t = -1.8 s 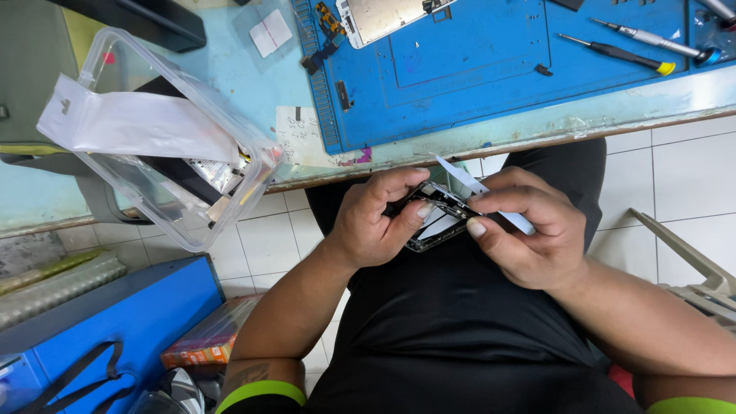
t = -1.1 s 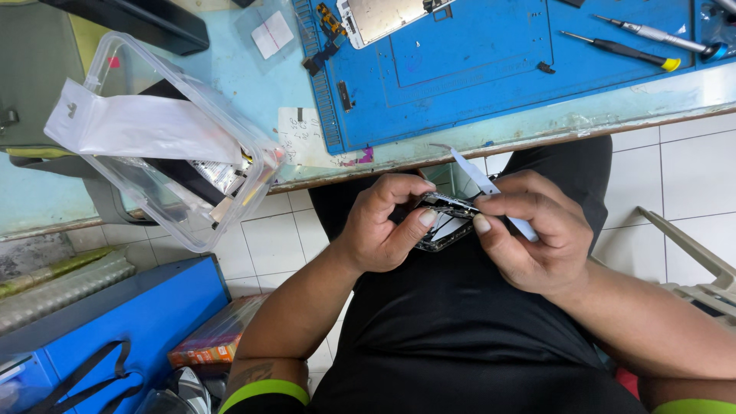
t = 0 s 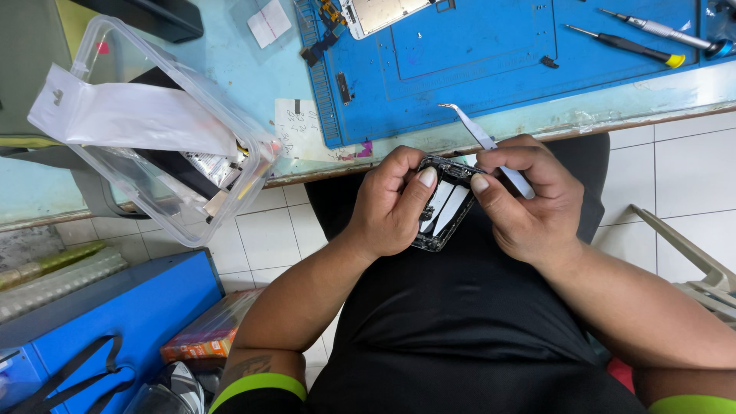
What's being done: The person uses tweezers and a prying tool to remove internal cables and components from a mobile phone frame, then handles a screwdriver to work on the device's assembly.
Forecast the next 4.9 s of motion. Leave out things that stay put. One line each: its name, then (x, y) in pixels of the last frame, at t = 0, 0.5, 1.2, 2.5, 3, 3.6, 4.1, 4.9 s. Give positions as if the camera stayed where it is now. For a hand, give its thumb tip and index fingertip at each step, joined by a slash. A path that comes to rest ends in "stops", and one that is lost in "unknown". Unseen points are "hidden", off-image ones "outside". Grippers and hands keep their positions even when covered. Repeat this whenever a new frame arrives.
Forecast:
opened black phone frame: (442, 204) (444, 205) (448, 207) (447, 215) (448, 226) (454, 225) (443, 215) (444, 219)
curved silver tweezers: (489, 146) (487, 149) (489, 146) (494, 185) (493, 202) (494, 195) (487, 157) (486, 158)
left hand: (431, 174)/(437, 171) (427, 177)/(443, 171) (436, 183)/(442, 177) (439, 206)/(427, 205) (436, 230)/(422, 238) (437, 236)/(433, 243) (432, 198)/(437, 194) (434, 218)/(439, 214)
right hand: (479, 177)/(485, 160) (482, 188)/(486, 166) (491, 178)/(490, 155) (480, 227)/(494, 205) (478, 248)/(493, 224) (483, 237)/(494, 216) (484, 196)/(492, 179) (487, 201)/(493, 174)

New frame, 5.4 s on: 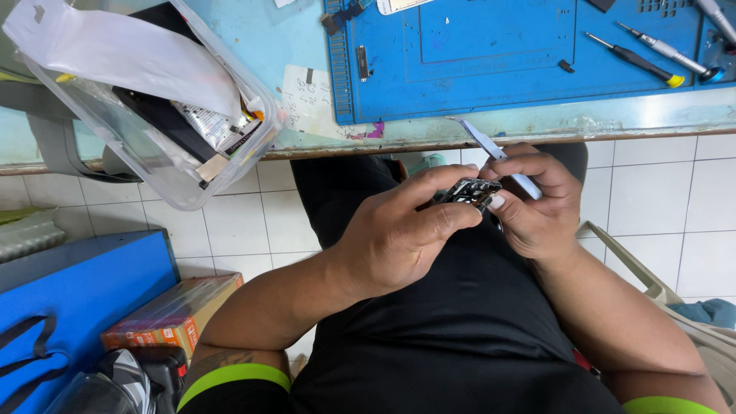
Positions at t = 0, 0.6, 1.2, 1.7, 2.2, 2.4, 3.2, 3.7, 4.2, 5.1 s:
opened black phone frame: (466, 195) (458, 210) (452, 210) (450, 206) (449, 205) (451, 208) (466, 213) (461, 214) (477, 208) (487, 206)
curved silver tweezers: (498, 154) (512, 157) (496, 167) (496, 167) (495, 166) (496, 170) (500, 179) (499, 175) (518, 178) (514, 175)
left hand: (465, 221)/(478, 213) (441, 203)/(452, 199) (445, 191)/(451, 171) (450, 180)/(453, 159) (450, 177)/(450, 161) (448, 184)/(448, 173) (452, 204)/(463, 196) (459, 198)/(460, 180) (452, 212)/(462, 209) (463, 228)/(478, 229)
right hand: (493, 195)/(501, 171) (512, 190)/(507, 175) (504, 189)/(492, 177) (500, 189)/(489, 174) (496, 190)/(489, 173) (497, 193)/(490, 178) (503, 208)/(499, 190) (501, 205)/(496, 187) (512, 205)/(514, 190) (500, 209)/(514, 199)

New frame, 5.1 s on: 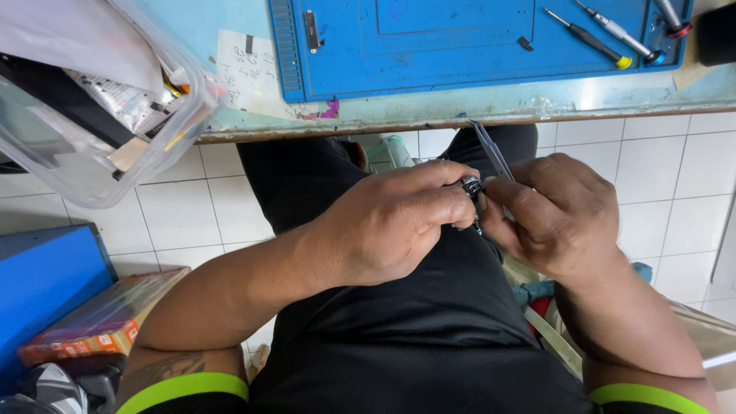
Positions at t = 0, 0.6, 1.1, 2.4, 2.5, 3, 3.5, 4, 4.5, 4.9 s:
opened black phone frame: (469, 193) (466, 183) (461, 182) (469, 188) (469, 188) (466, 188) (466, 201) (472, 198) (473, 198) (450, 210)
curved silver tweezers: (496, 159) (496, 154) (494, 154) (503, 147) (503, 145) (503, 143) (496, 152) stops
left hand: (446, 218)/(462, 219) (442, 214)/(467, 212) (437, 206)/(462, 203) (446, 210)/(476, 206) (447, 208)/(477, 206) (444, 205)/(470, 203) (443, 206)/(471, 203) (445, 215)/(475, 211) (450, 215)/(477, 205) (473, 186)/(478, 177)

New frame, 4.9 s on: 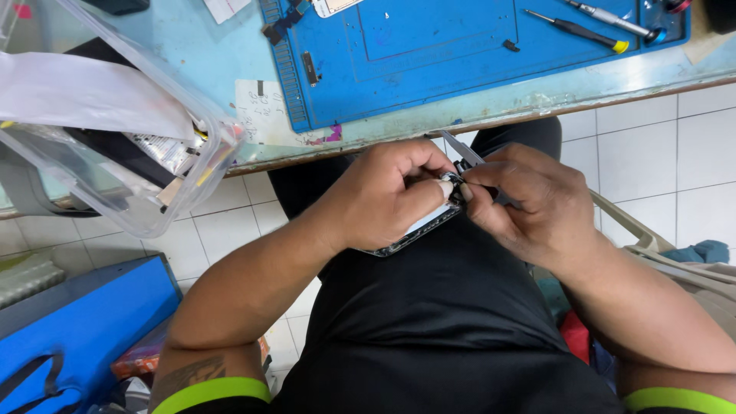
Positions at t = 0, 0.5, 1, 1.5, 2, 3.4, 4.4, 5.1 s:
opened black phone frame: (428, 215) (405, 213) (389, 225) (381, 235) (383, 225) (378, 224) (386, 226) (389, 234)
curved silver tweezers: (466, 153) (531, 197) (525, 237) (506, 265) (455, 230) (476, 214) (489, 217) (513, 237)
left hand: (445, 191)/(453, 181) (388, 179)/(425, 161) (370, 207)/(426, 186) (352, 229)/(422, 200) (376, 200)/(418, 160) (362, 191)/(409, 161) (366, 193)/(416, 164) (373, 230)/(423, 189)
right hand: (462, 188)/(471, 177) (547, 231)/(540, 215) (553, 271)/(543, 253) (530, 294)/(517, 266) (437, 241)/(444, 219) (472, 220)/(478, 203) (482, 221)/(484, 202) (513, 254)/(513, 228)

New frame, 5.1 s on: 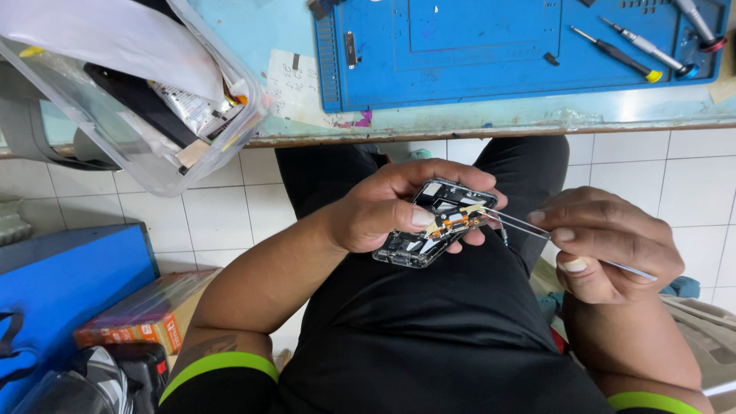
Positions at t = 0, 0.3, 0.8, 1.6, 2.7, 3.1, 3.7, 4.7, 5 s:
curved silver tweezers: (563, 241) (571, 249) (540, 267) (528, 256) (498, 255) (488, 256) (485, 255) (498, 259) (540, 261)
left hand: (423, 218)/(477, 183) (427, 225)/(479, 188) (428, 231)/(480, 192) (424, 216)/(481, 184) (419, 207)/(480, 180) (416, 211)/(480, 183) (415, 209)/(479, 180) (413, 205)/(478, 176) (415, 196)/(477, 172)
right hand: (564, 258)/(562, 233) (571, 266)/(567, 240) (537, 287)/(534, 259) (519, 269)/(518, 250) (494, 272)/(503, 266) (484, 271)/(492, 267) (484, 268)/(488, 265) (489, 276)/(503, 269) (532, 274)/(537, 254)

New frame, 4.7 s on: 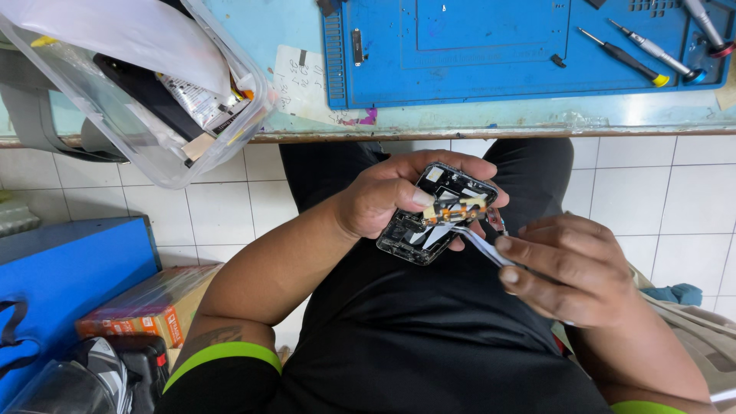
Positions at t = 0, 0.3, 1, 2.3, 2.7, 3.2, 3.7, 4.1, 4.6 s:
opened black phone frame: (437, 214) (437, 212) (438, 211) (439, 213) (441, 211) (463, 212) (470, 207) (472, 203) (465, 201)
curved silver tweezers: (501, 258) (544, 260) (557, 225) (573, 228) (574, 224) (556, 196) (549, 182) (542, 175) (536, 168)
left hand: (418, 201)/(483, 174) (420, 192)/(483, 169) (427, 179)/(486, 165) (429, 181)/(488, 171) (434, 172)/(488, 164) (450, 170)/(470, 156) (462, 178)/(478, 144) (470, 174)/(486, 138) (463, 169)/(477, 135)
right hand: (492, 274)/(507, 267) (536, 273)/(542, 253) (571, 238)/(552, 218) (574, 237)/(565, 219) (583, 233)/(571, 216) (508, 203)/(511, 187) (509, 182)/(512, 185) (508, 179)/(510, 186) (503, 172)/(505, 177)

